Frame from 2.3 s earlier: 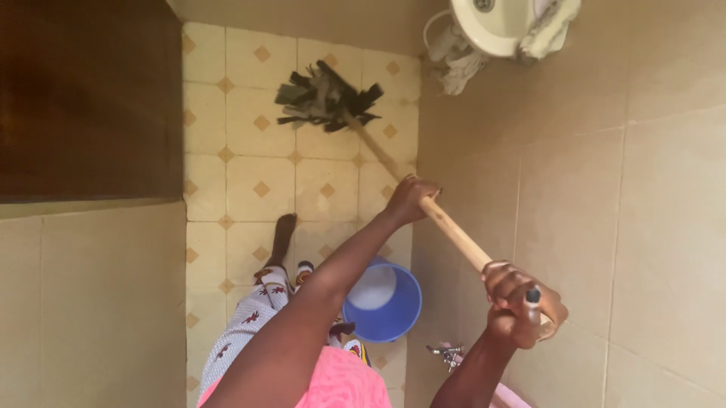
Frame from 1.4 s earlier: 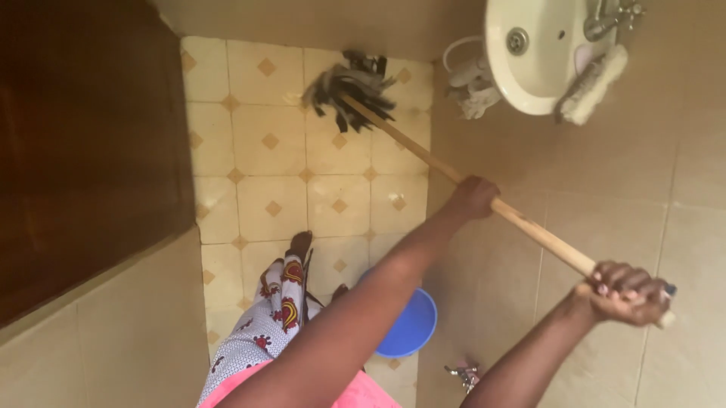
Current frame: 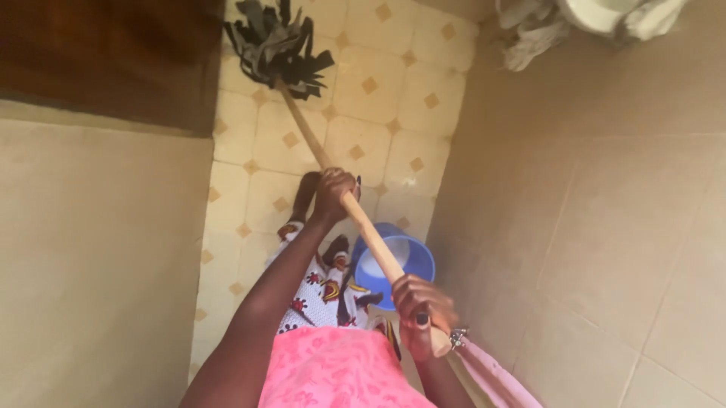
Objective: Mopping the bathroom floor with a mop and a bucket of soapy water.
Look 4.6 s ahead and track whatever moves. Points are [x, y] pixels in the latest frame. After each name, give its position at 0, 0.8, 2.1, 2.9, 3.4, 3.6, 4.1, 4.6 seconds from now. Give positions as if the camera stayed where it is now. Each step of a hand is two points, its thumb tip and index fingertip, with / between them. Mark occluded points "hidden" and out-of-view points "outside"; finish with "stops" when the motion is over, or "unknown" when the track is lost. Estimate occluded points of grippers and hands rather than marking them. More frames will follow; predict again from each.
wooden-handled rag mop: [321, 158] [301, 69] [434, 136] [468, 204] [378, 80] [326, 50] [368, 161] [470, 172]
left hand: [356, 188]/[351, 193] [344, 86]/[342, 89] [454, 156]/[455, 157] [478, 241]/[488, 236] [395, 120]/[397, 112] [349, 103]/[345, 89] [387, 195]/[388, 189] [464, 185]/[458, 183]
right hand: [421, 316]/[411, 325] [425, 137]/[417, 162] [599, 245]/[567, 265] [616, 373]/[589, 372] [492, 191]/[478, 191] [410, 151]/[396, 157] [468, 294]/[452, 285] [477, 295]/[480, 295]

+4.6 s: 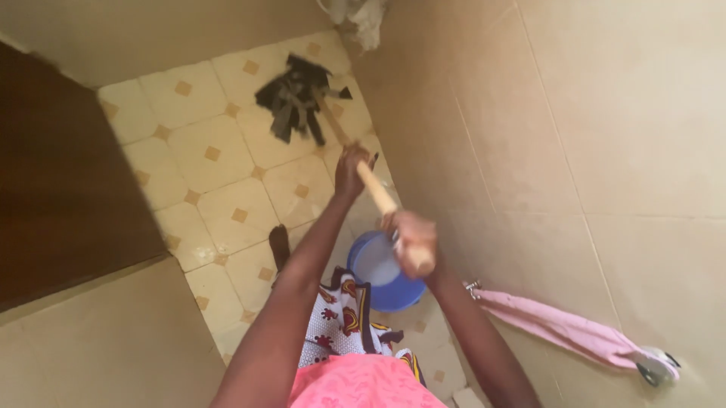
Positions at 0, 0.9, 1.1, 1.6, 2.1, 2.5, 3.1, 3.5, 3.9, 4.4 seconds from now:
wooden-handled rag mop: [349, 147] [436, 249] [456, 263] [383, 204] [228, 174] [356, 225] [448, 279] [385, 294] [281, 266] [303, 272]
left hand: [373, 159]/[366, 161] [462, 289]/[467, 274] [485, 296]/[489, 292] [416, 233]/[422, 222] [263, 199]/[261, 193] [391, 244]/[392, 237] [479, 312]/[480, 304] [420, 314]/[423, 306] [324, 269]/[319, 263] [353, 255]/[344, 253]
right hand: [390, 246]/[398, 244] [590, 386]/[584, 384] [655, 397]/[636, 406] [559, 258]/[545, 269] [347, 224]/[341, 238] [509, 303]/[500, 310] outside outside [413, 347]/[406, 344] [452, 318]/[442, 323]

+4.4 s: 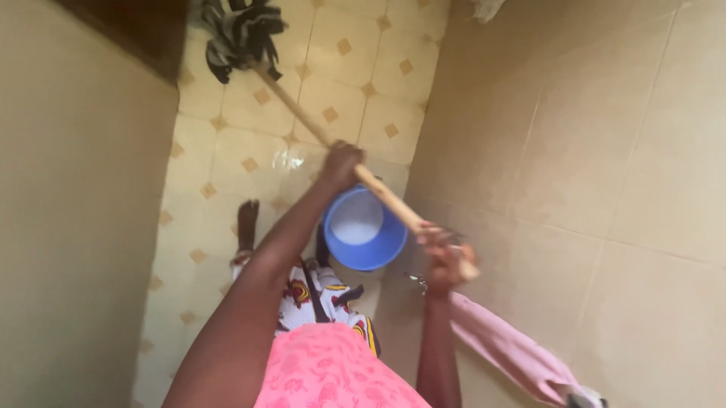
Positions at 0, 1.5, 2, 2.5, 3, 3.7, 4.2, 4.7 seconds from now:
wooden-handled rag mop: [324, 141] [268, 222] [364, 234] [416, 227] [356, 264] [209, 380] [232, 310] [288, 213]
left hand: [366, 172]/[359, 165] [322, 218]/[321, 214] [413, 223]/[411, 217] [459, 238]/[461, 235] [398, 257]/[397, 254] [255, 318]/[253, 317] [285, 246]/[281, 250] [352, 172]/[354, 170]
right hand: [450, 247]/[435, 249] [434, 254]/[421, 261] [579, 290]/[555, 297] [635, 264]/[616, 276] [567, 292]/[548, 296] [260, 327]/[267, 333] [318, 247]/[333, 250] [440, 264]/[457, 273]

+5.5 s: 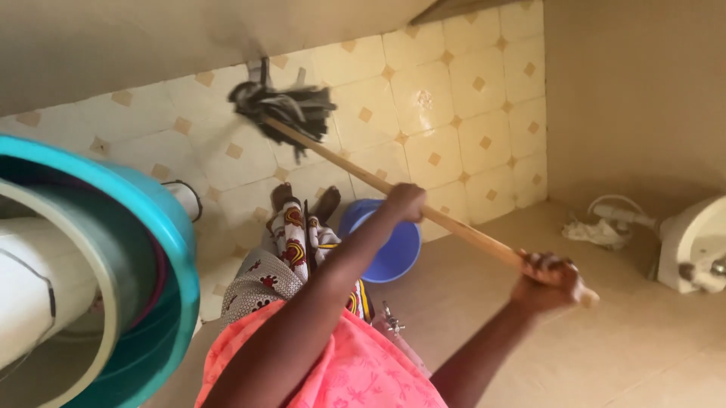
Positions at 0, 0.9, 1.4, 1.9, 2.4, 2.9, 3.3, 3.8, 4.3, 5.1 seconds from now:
wooden-handled rag mop: [386, 188] [241, 133] [411, 72] [389, 101] [192, 118] [269, 128] [409, 82] [509, 41] [400, 171] [399, 215]
left hand: [415, 212]/[414, 207] [275, 132]/[263, 124] [454, 66]/[450, 65] [435, 103]/[431, 101] [221, 100]/[219, 98] [308, 104]/[299, 103] [432, 63]/[426, 62] [540, 24]/[532, 16] [416, 126]/[407, 126] [405, 163]/[402, 161]
right hand: [575, 270]/[557, 274] [377, 87]/[375, 104] outside/[638, 5] [593, 65]/[581, 80] [311, 56]/[304, 69] [434, 49]/[415, 79] outside outside [530, 16]/[520, 32] [545, 117]/[529, 131]

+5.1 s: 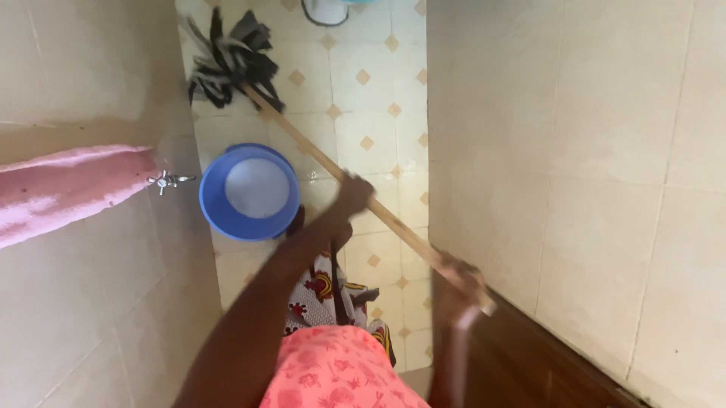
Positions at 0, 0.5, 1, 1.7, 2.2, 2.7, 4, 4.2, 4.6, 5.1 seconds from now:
wooden-handled rag mop: [338, 173] [437, 239] [425, 224] [391, 152] [355, 81] [376, 114] outside outside outside [261, 17]
left hand: [366, 199]/[367, 197] [463, 272]/[468, 269] [455, 266]/[460, 260] [412, 179]/[410, 181] [380, 110]/[376, 99] [417, 107]/[411, 104] outside outside outside [319, 40]/[315, 34]

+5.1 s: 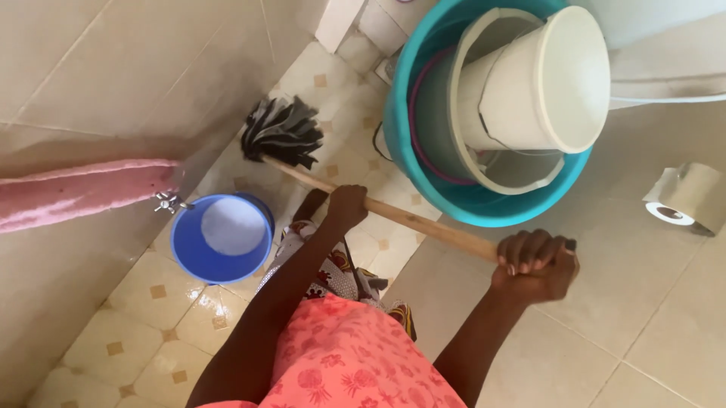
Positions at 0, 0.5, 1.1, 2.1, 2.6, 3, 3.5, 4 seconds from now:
wooden-handled rag mop: [334, 190] [351, 185] [369, 112] [401, 246] [450, 328] [469, 350] [428, 346] [383, 259]
left hand: [363, 206]/[363, 201] [381, 196]/[382, 182] [368, 129]/[366, 122] [406, 247]/[406, 241] [443, 329]/[445, 327] [469, 373]/[469, 367] [429, 382]/[430, 379] [379, 272]/[379, 270]
right hand: [575, 250]/[542, 271] [561, 254]/[545, 272] [331, 197]/[345, 208] outside outside outside outside outside

